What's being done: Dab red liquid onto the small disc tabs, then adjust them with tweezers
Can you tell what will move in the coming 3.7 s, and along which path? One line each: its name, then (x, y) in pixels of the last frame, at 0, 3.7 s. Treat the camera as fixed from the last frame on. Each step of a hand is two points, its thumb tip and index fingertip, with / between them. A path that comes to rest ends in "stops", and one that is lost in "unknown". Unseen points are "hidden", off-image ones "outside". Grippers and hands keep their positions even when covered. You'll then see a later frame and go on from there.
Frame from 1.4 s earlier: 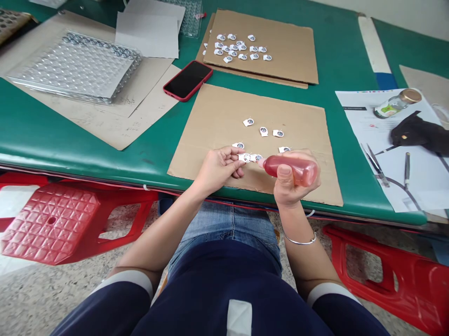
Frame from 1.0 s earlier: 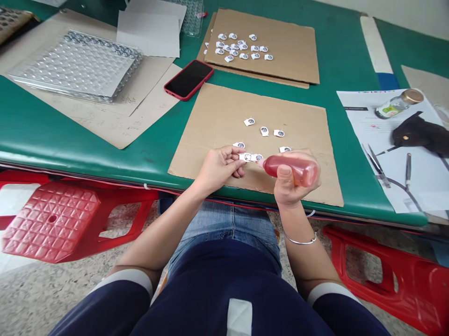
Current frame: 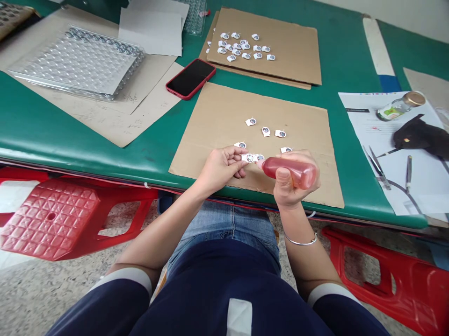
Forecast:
red liquid squeeze bottle: (288, 171) (309, 81)
small white disc tab: (248, 158) (218, 136)
right hand: (278, 170)/(283, 160) (396, 143)/(410, 143)

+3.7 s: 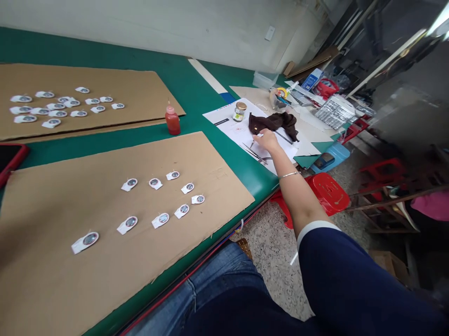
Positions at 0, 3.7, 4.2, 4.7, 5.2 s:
slim metal tweezers: (254, 141) (166, 151) (163, 154) (160, 157) (151, 152)
right hand: (255, 136)/(260, 132) (179, 156)/(181, 160) (176, 162)/(177, 164) (175, 164)/(175, 168) (167, 157)/(167, 160)

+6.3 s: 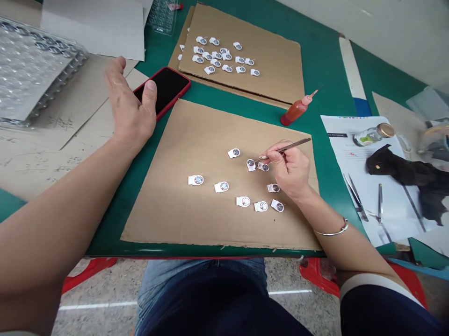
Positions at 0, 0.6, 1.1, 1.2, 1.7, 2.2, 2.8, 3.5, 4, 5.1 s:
slim metal tweezers: (283, 149) (279, 148) (265, 136) (263, 137) (264, 137) (263, 137) (261, 177) (254, 175) (294, 208) (326, 216)
left hand: (156, 89)/(124, 60) (148, 85)/(117, 59) (155, 86)/(124, 60) (154, 86)/(124, 59) (156, 87)/(129, 56) (153, 85)/(124, 58) (152, 85)/(123, 59) (153, 82)/(126, 61) (148, 80)/(120, 58) (140, 85)/(113, 56)
right hand: (270, 154)/(267, 155) (268, 152)/(265, 155) (253, 140)/(251, 142) (252, 141)/(250, 143) (252, 140)/(252, 142) (252, 142)/(250, 145) (245, 183)/(241, 182) (237, 179)/(236, 182) (279, 208)/(274, 206) (308, 211)/(300, 208)

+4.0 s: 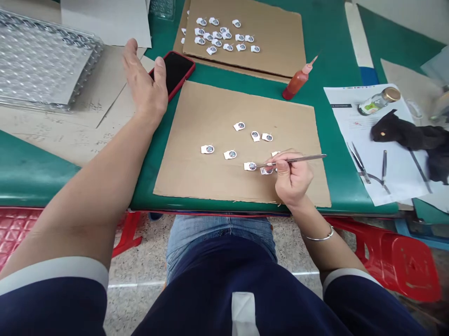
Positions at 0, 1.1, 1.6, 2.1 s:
slim metal tweezers: (293, 160) (321, 164) (311, 164) (301, 166)
left hand: (159, 60)/(133, 42) (150, 68)/(126, 42) (150, 61)/(125, 39) (147, 57)/(122, 37)
right hand: (280, 162)/(276, 162) (305, 162)/(298, 162) (296, 164)/(290, 165) (288, 165)/(284, 168)

